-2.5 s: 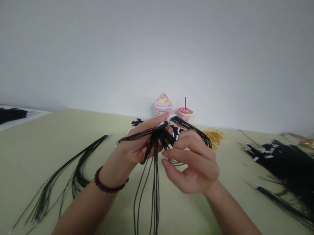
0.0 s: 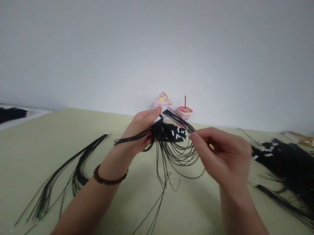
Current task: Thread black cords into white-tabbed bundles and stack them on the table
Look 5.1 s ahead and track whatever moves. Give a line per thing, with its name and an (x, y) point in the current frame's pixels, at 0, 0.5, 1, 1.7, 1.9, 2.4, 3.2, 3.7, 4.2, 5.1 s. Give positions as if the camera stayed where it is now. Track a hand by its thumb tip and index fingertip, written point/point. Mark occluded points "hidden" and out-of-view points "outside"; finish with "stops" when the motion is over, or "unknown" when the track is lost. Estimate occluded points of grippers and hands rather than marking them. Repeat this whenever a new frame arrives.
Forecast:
black cord bundle with white tabs: (164, 133) (164, 133) (165, 133) (170, 138) (170, 138) (171, 139) (170, 139) (171, 140) (173, 143) (174, 145)
left hand: (164, 108)/(164, 121) (165, 106)/(162, 123) (164, 108)/(162, 124) (174, 116)/(168, 131) (174, 116)/(169, 132) (174, 114)/(167, 131) (174, 116)/(166, 132) (175, 118)/(166, 133) (180, 122)/(171, 137) (183, 125)/(176, 140)
right hand: (193, 137)/(192, 146) (187, 138)/(188, 148) (188, 140)/(188, 151) (187, 134)/(185, 137) (187, 134)/(185, 138) (186, 135)/(186, 139) (187, 136)/(187, 141) (188, 132)/(188, 140) (186, 133)/(186, 137) (185, 134)/(183, 138)

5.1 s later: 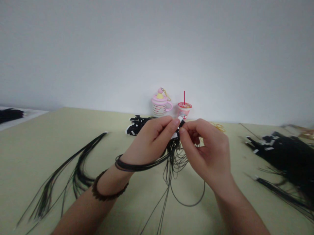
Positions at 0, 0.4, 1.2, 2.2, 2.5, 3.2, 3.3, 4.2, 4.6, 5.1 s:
black cord bundle with white tabs: (173, 144) (168, 135) (160, 132) (163, 132) (158, 127) (162, 130) (165, 134) stops
left hand: (181, 122)/(174, 138) (170, 108)/(167, 126) unknown
right hand: (183, 131)/(181, 136) (200, 156)/(204, 135) (175, 152)/(173, 147) (174, 150)/(173, 152) (207, 156)/(204, 155) (221, 131)/(218, 117) (190, 134)/(187, 133) (185, 131)/(183, 136) (187, 131)/(185, 136) (184, 132)/(182, 137)

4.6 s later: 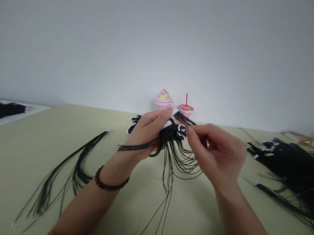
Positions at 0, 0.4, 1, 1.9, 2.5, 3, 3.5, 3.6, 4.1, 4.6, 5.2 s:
black cord bundle with white tabs: (170, 136) (170, 136) (175, 141) (166, 134) (168, 132) (164, 128) (165, 130) stops
left hand: (175, 110)/(174, 129) (176, 111)/(173, 130) (182, 116)/(180, 133) (170, 112)/(177, 121) (168, 108)/(165, 129) (162, 102)/(161, 118) (166, 104)/(166, 119) (167, 106)/(166, 121) (168, 104)/(166, 121) (166, 104)/(167, 120) (167, 106)/(164, 123)
right hand: (191, 132)/(189, 137) (188, 133)/(186, 138) (189, 134)/(187, 134) (178, 153)/(168, 157) (172, 151)/(168, 151) unknown

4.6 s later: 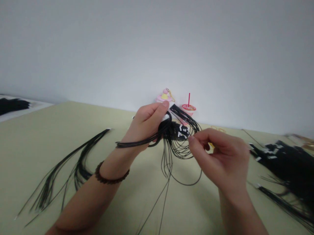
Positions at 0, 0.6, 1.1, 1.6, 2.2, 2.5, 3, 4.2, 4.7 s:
black cord bundle with white tabs: (170, 131) (170, 130) (172, 135) (176, 141) (177, 143) (177, 144) (176, 142) (169, 130) (169, 130)
left hand: (169, 103)/(170, 120) (170, 105)/(166, 122) (178, 110)/(171, 127) (185, 116)/(177, 133) (187, 117)/(178, 135) (187, 120)/(179, 136) (185, 117)/(177, 133) (171, 102)/(170, 123) (174, 102)/(172, 125)
right hand: (193, 139)/(195, 150) (195, 138)/(199, 149) (190, 135)/(190, 140) (190, 135)/(187, 144) (190, 137)/(190, 147) (191, 135)/(192, 144) (188, 133)/(186, 137) (172, 147)/(168, 149) (175, 148)/(174, 152)

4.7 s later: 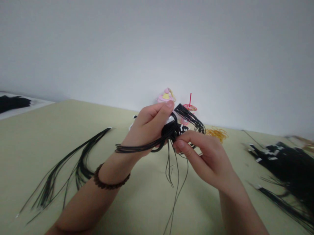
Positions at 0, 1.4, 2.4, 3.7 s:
right hand: (178, 148)/(177, 152) (173, 161)/(173, 148) (169, 160)/(173, 156) (169, 169)/(168, 171)

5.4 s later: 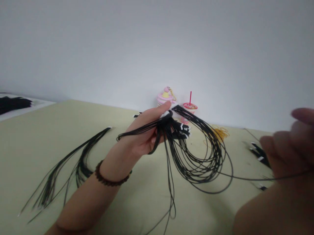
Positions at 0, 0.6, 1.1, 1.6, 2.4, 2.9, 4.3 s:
black cord bundle with white tabs: (174, 132) (174, 131) (175, 135) (177, 137) (180, 140) (179, 144) (177, 144)
left hand: (174, 104)/(177, 117) (176, 103)/(179, 118) (178, 107)/(178, 127) (182, 112)/(172, 132) (187, 117)/(174, 135) (188, 117)/(178, 135) (187, 117)/(178, 136)

